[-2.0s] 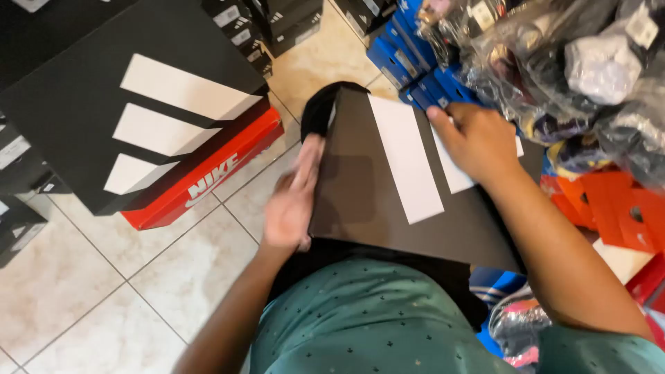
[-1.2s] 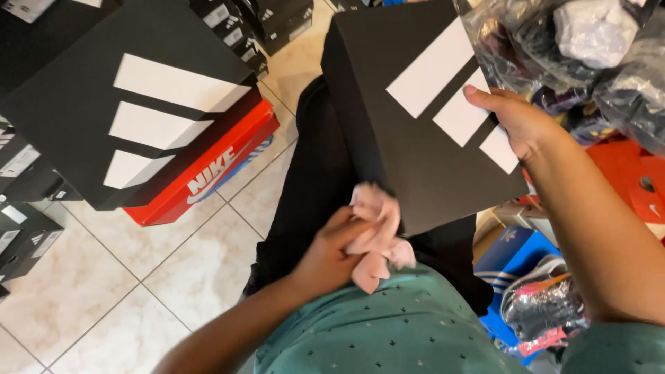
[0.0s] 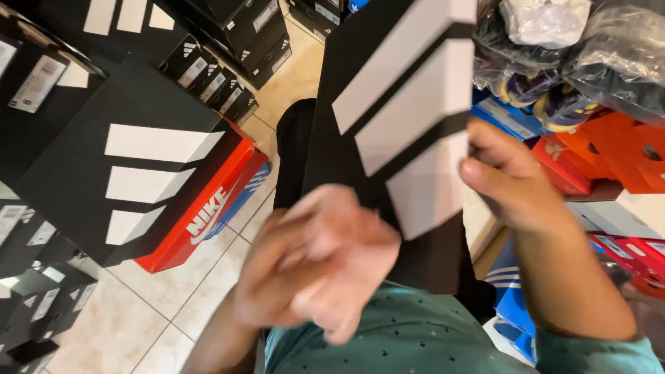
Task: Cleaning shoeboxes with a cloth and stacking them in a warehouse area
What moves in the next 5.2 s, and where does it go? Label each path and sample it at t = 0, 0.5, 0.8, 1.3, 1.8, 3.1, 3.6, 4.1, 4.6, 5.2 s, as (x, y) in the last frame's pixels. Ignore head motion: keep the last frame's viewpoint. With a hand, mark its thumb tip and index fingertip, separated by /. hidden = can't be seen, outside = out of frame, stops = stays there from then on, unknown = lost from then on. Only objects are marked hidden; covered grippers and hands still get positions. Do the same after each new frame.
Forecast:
black Adidas shoebox: (390, 140) (319, 127) (297, 118) (261, 125) (271, 134) (273, 125) (282, 121) (355, 134) (306, 119) (275, 118)
pink cloth: (343, 255) (255, 177) (225, 207) (179, 194) (246, 126) (263, 144) (284, 189) (475, 178) (450, 187) (416, 173)
left hand: (317, 263)/(327, 252) (298, 207)/(265, 171) (207, 251)/(148, 224) (137, 194)/(115, 180) (163, 209)/(143, 195) (160, 249)/(139, 239) (197, 277)/(169, 271) (373, 209)/(372, 179) (255, 174)/(248, 144) (236, 169)/(222, 141)
right hand: (467, 170)/(449, 154) (322, 275)/(285, 218) (266, 246)/(258, 237) (202, 230)/(168, 179) (238, 73)/(222, 45) (276, 111)/(262, 91) (295, 193)/(280, 188) (444, 137)/(427, 131) (387, 169)/(375, 145) (377, 170)/(368, 156)

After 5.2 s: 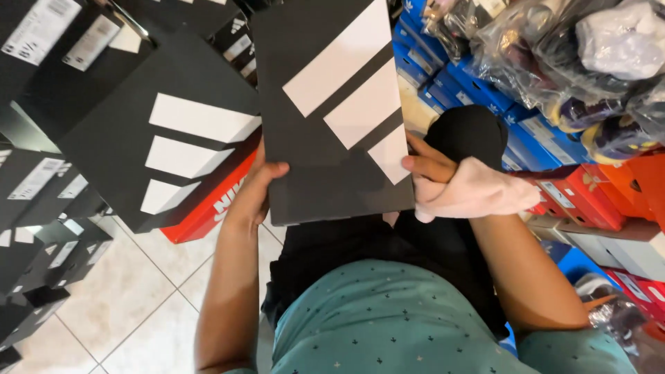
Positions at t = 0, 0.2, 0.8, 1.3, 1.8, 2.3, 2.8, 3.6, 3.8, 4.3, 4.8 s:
black Adidas shoebox: (332, 114) (329, 112) (345, 118) (348, 128) (352, 128) (328, 121) (170, 163) (173, 176) (161, 157) (139, 125) (134, 123)
pink cloth: (473, 192) (478, 189) (464, 183) (456, 72) (452, 88) (443, 71) (269, 88) (299, 123) (300, 132) (370, 120) (402, 86)
left hand: (287, 162)/(272, 130) (273, 160)/(283, 159) (295, 174)/(282, 127) (300, 178)/(285, 135) (299, 172)/(284, 127) (271, 209)/(235, 144) (101, 208)/(119, 199) (57, 283)/(23, 272) (93, 225)/(47, 212) (138, 181)/(101, 165) (271, 27)/(265, 32)
right hand: (429, 183)/(423, 167) (402, 175)/(391, 126) (423, 188)/(412, 165) (411, 53)/(407, 34) (408, 56)/(425, 87) (400, 45)/(416, 64) (209, 80)/(210, 55) (254, 119)/(248, 113) (234, 121)/(251, 97) (323, 99)/(314, 92) (375, 67)/(370, 56)

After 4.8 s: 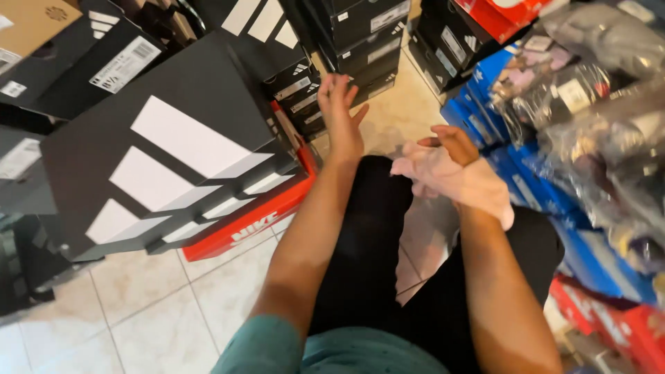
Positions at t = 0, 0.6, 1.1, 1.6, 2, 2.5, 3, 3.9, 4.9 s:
black Adidas shoebox: (255, 26) (248, 43) (245, 30) (241, 24) outside outside (428, 227) (464, 277) (448, 289)
pink cloth: (457, 179) (448, 175) (426, 132) (396, 108) (400, 97) (482, 176) (492, 330) (468, 333) (424, 268)
left hand: (334, 84)/(327, 80) (274, 67)/(277, 100) (272, 50)/(277, 91) (266, 25)/(259, 66) outside/(242, 31) (232, 57)/(209, 57) (329, 318)/(341, 266) (364, 334)/(362, 262) (360, 333)/(366, 264)
right hand: (432, 150)/(430, 136) (418, 132)/(410, 128) (386, 113)/(383, 96) (362, 91)/(357, 72) (341, 61)/(342, 35) (444, 13)/(444, 11) (455, 318)/(482, 305) (441, 286)/(426, 265) (445, 182)/(463, 185)

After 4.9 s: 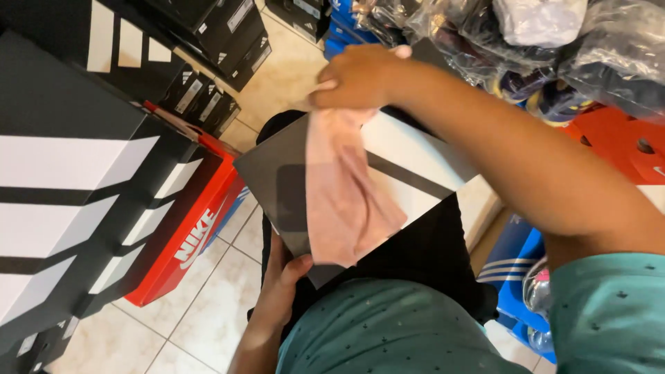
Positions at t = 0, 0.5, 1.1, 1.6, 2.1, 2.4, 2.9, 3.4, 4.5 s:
black Adidas shoebox: (359, 187) (405, 186) (373, 177) (358, 175) (372, 190) (390, 194) (398, 152) (409, 138) (412, 187)
pink cloth: (343, 187) (328, 213) (439, 236) (491, 194) (529, 184) (476, 190) (495, 158) (470, 170) (362, 220)
left hand: (307, 264)/(294, 210) (325, 272)/(310, 219) (307, 270)/(304, 226) (291, 262)/(289, 223) (299, 267)/(297, 228) (315, 221)/(257, 164) (360, 99)/(339, 102) (365, 82)/(342, 92) (357, 137)/(350, 132)
right hand: (317, 102)/(339, 101) (265, 155)/(286, 160) (442, 209)/(412, 176) (488, 157)/(473, 147) (548, 174)/(559, 143) (417, 252)/(409, 204) (464, 191)/(510, 153) (465, 179)/(447, 166) (371, 135)/(359, 111)

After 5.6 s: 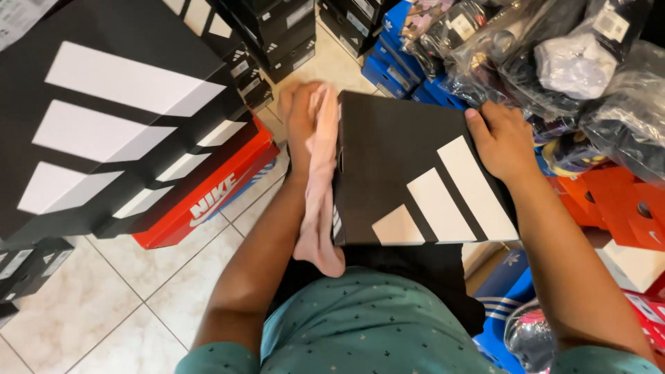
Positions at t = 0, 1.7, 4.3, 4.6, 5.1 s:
black Adidas shoebox: (421, 171) (420, 209) (414, 145) (411, 140) (413, 154)
pink cloth: (320, 182) (472, 249) (556, 50) (425, 115) (415, 158)
left hand: (334, 100)/(331, 91) (398, 168)/(411, 144) (354, 52)/(369, 21) (343, 60)/(346, 29) (332, 124)/(336, 86)
right hand: (470, 114)/(482, 129) (417, 295)/(402, 242) (483, 55)/(491, 42) (470, 113)/(458, 102) (421, 196)/(397, 190)

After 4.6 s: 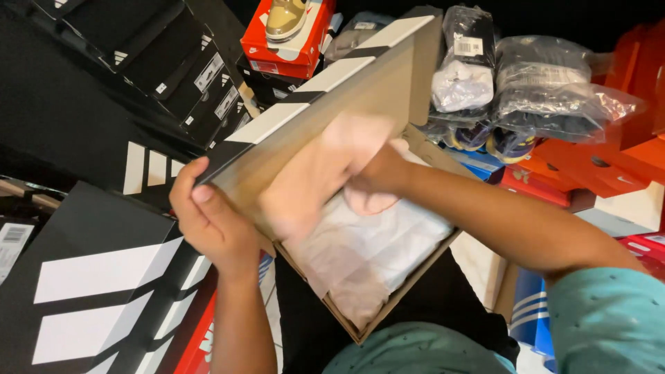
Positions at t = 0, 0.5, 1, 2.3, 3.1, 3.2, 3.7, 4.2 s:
black Adidas shoebox: (343, 187) (351, 197) (357, 258) (104, 240) (76, 287) (62, 292) (30, 315) (30, 315)
pink cloth: (327, 171) (323, 213) (615, 219) (195, 234) (146, 214) (137, 240) (274, 162) (287, 168)
left hand: (202, 184)/(205, 158) (214, 231)/(217, 197) (262, 367)/(285, 305) outside outside outside (214, 251)/(195, 249) (172, 173)/(194, 188)
right hand: (360, 157)/(347, 152) (339, 242)/(323, 244) (618, 170)/(610, 173) (113, 190)/(113, 173) (113, 224)/(92, 164) (93, 232)/(69, 189) (269, 103)/(261, 97) (275, 127)/(269, 124)

